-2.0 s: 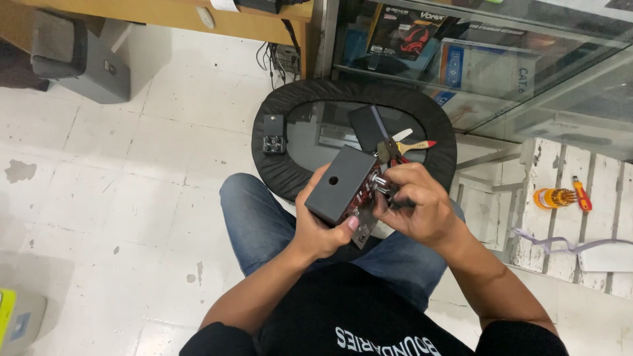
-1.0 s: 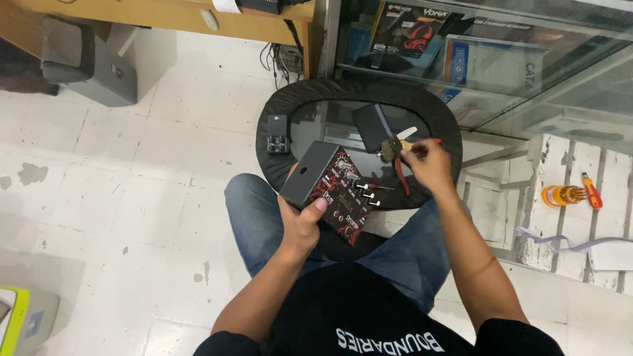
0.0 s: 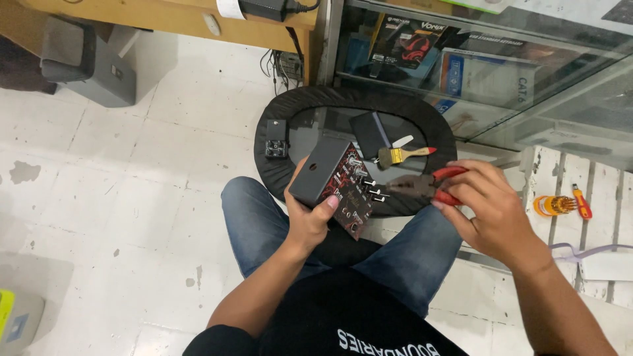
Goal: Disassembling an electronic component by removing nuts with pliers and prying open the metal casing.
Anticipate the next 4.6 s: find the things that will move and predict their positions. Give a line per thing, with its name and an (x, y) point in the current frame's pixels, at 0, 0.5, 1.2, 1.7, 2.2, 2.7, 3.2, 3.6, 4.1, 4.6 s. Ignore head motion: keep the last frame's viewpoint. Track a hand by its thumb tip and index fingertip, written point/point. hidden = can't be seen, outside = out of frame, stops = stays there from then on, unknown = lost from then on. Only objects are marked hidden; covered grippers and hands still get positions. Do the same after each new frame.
black and red effects pedal: (333, 185) (346, 199) (329, 182) (317, 180) (317, 179) (319, 182) (330, 189) (339, 194) (341, 180) (351, 196)
red-handled pliers: (425, 186) (437, 177) (411, 170) (407, 176) (402, 179) (402, 188) (409, 197) (414, 201) (417, 197) (414, 167)
left hand: (335, 196)/(327, 157) (321, 179)/(331, 163) (317, 189)/(315, 151) (317, 191)/(308, 156) (330, 202)/(308, 160) (337, 211)/(310, 159) (350, 223)/(322, 167) (356, 227)/(333, 171) (356, 212)/(331, 156) (317, 167)/(339, 161)
right hand: (433, 204)/(447, 197) (406, 208)/(440, 208) (408, 196)/(429, 200) (409, 203)/(437, 200) (402, 200)/(439, 205) (401, 208)/(445, 217) (422, 230)/(434, 217) (430, 221)/(455, 236) (438, 211)/(443, 233) (383, 216)/(407, 219)

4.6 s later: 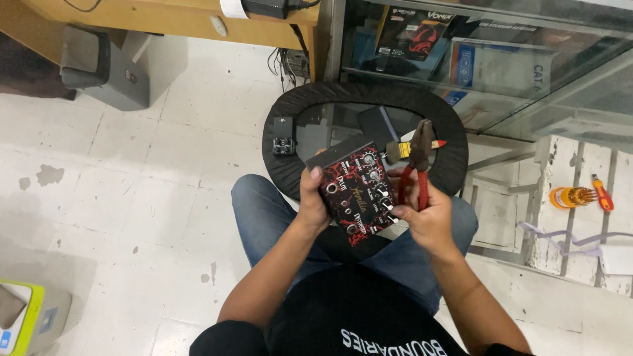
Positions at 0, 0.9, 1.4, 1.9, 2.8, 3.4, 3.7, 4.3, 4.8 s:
black and red effects pedal: (354, 192) (367, 184) (364, 181) (366, 181) (357, 181) (348, 184) (339, 176) (333, 159) (337, 159)
red-handled pliers: (418, 161) (421, 175) (416, 180) (415, 175) (409, 163) (401, 168) (386, 162) (412, 178) (416, 169)
left hand: (319, 163)/(342, 157) (342, 176)/(323, 140) (341, 174)/(317, 139) (342, 177)/(324, 130) (336, 189)/(327, 121) (347, 200)/(332, 123) (340, 191)/(322, 125) (346, 188)/(322, 129) (347, 191)/(323, 132)
right hand: (387, 211)/(412, 213) (374, 206)/(399, 221) (367, 205)/(394, 222) (372, 203)/(397, 219) (372, 203)/(397, 212) (362, 208)/(392, 216) (354, 199)/(376, 182) (419, 197)/(428, 190) (420, 200)/(434, 194)

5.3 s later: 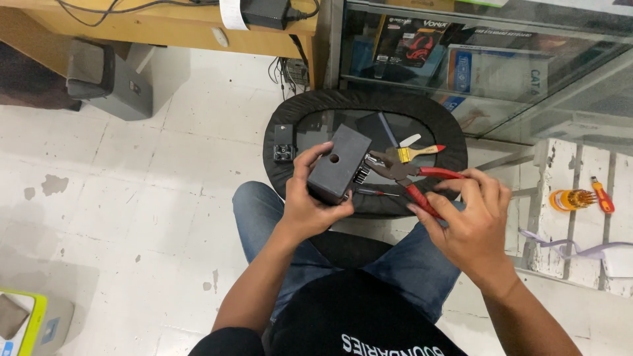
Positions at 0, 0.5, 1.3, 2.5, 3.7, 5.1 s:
left hand: (350, 196)/(326, 145) (353, 201)/(327, 150) (352, 197)/(328, 147) (347, 195)/(321, 140) (349, 207)/(328, 153) (346, 192)/(311, 125)
right hand: (418, 205)/(430, 199) (416, 212)/(427, 204) (421, 209)/(436, 203) (419, 201)/(438, 199) (422, 218)/(442, 220) (416, 194)/(439, 194)

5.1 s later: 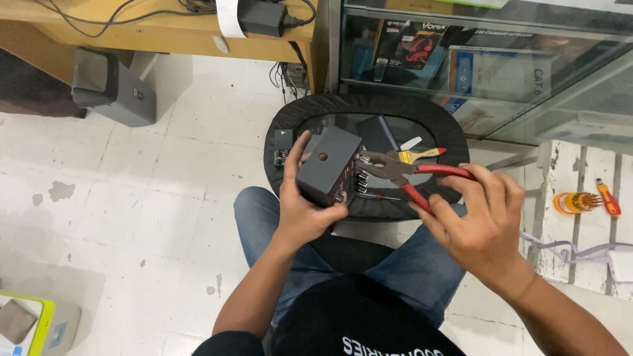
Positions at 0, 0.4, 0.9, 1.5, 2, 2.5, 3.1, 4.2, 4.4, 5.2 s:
black and red effects pedal: (330, 167) (330, 169) (329, 171) (326, 173) (324, 172) (325, 173) (324, 174) (344, 186) (349, 184) (368, 173)
red-handled pliers: (408, 176) (404, 178) (404, 179) (401, 180) (397, 181) (399, 183) (398, 184) (422, 163) stops
left hand: (343, 199)/(306, 133) (344, 204)/(308, 136) (343, 206)/(309, 138) (339, 210)/(304, 143) (337, 208)/(304, 141) (336, 209)/(307, 141) (334, 210)/(305, 145) (327, 175)/(325, 171) (331, 171)/(331, 166) (356, 187)/(340, 160)
right hand: (413, 200)/(437, 200) (418, 196)/(435, 204) (422, 199)/(436, 203) (411, 195)/(436, 206) (407, 197)/(437, 210) (413, 202)/(436, 210) (409, 206)/(435, 212) (419, 180)/(427, 174) (404, 174)/(406, 171) (378, 199)/(408, 168)

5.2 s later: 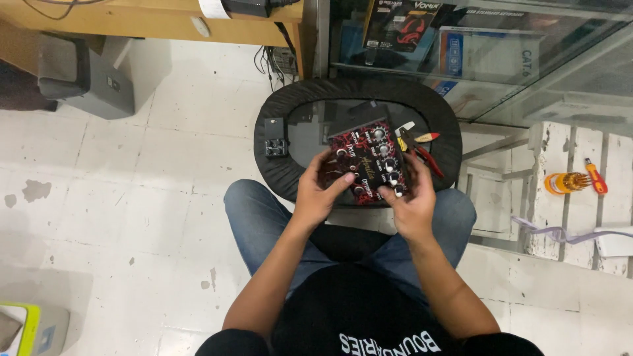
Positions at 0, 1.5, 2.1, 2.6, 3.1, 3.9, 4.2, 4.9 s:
black and red effects pedal: (366, 163) (346, 167) (345, 170) (346, 170) (345, 172) stops
left hand: (354, 178)/(336, 150) (352, 205)/(344, 161) (361, 202)/(346, 161) (363, 205)/(349, 164) (366, 208)/(348, 161) (367, 215)/(346, 162) (370, 217)/(348, 166) (370, 214)/(350, 166)
right hand: (376, 189)/(406, 156) (341, 235)/(363, 161) (342, 227)/(369, 162) (343, 230)/(370, 168) (346, 228)/(372, 169) (350, 227)/(371, 169) (351, 226)/(373, 170) (357, 220)/(370, 173)

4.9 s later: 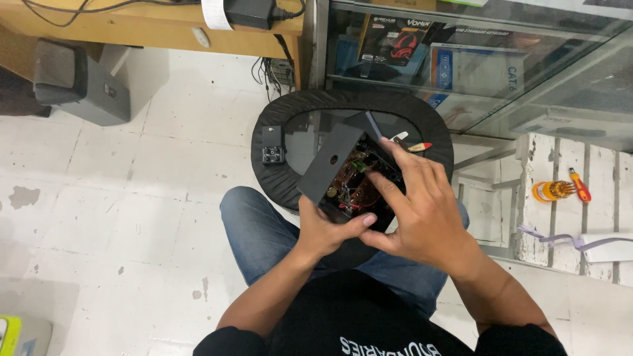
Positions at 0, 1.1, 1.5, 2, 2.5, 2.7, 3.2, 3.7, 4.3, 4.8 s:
black and red effects pedal: (348, 176) (349, 176) (350, 174) (347, 171) (344, 171) (348, 172) (353, 178) (356, 181) (345, 166) (343, 163)
left hand: (372, 212)/(352, 167) (371, 210)/(353, 169) (372, 207)/(355, 168) (365, 201)/(347, 165) (360, 193)/(335, 156) (372, 198)/(351, 162) (371, 206)/(354, 169) (376, 213)/(360, 175) (352, 181)/(338, 153) (331, 162)/(335, 154)
right hand: (359, 219)/(372, 174) (356, 218)/(367, 173) (363, 217)/(370, 172) (352, 216)/(363, 169) (377, 174)/(396, 141) (369, 166)/(376, 124) (372, 174)/(361, 146) (376, 170)/(359, 147) (380, 183)/(384, 144) (379, 188)/(385, 165)

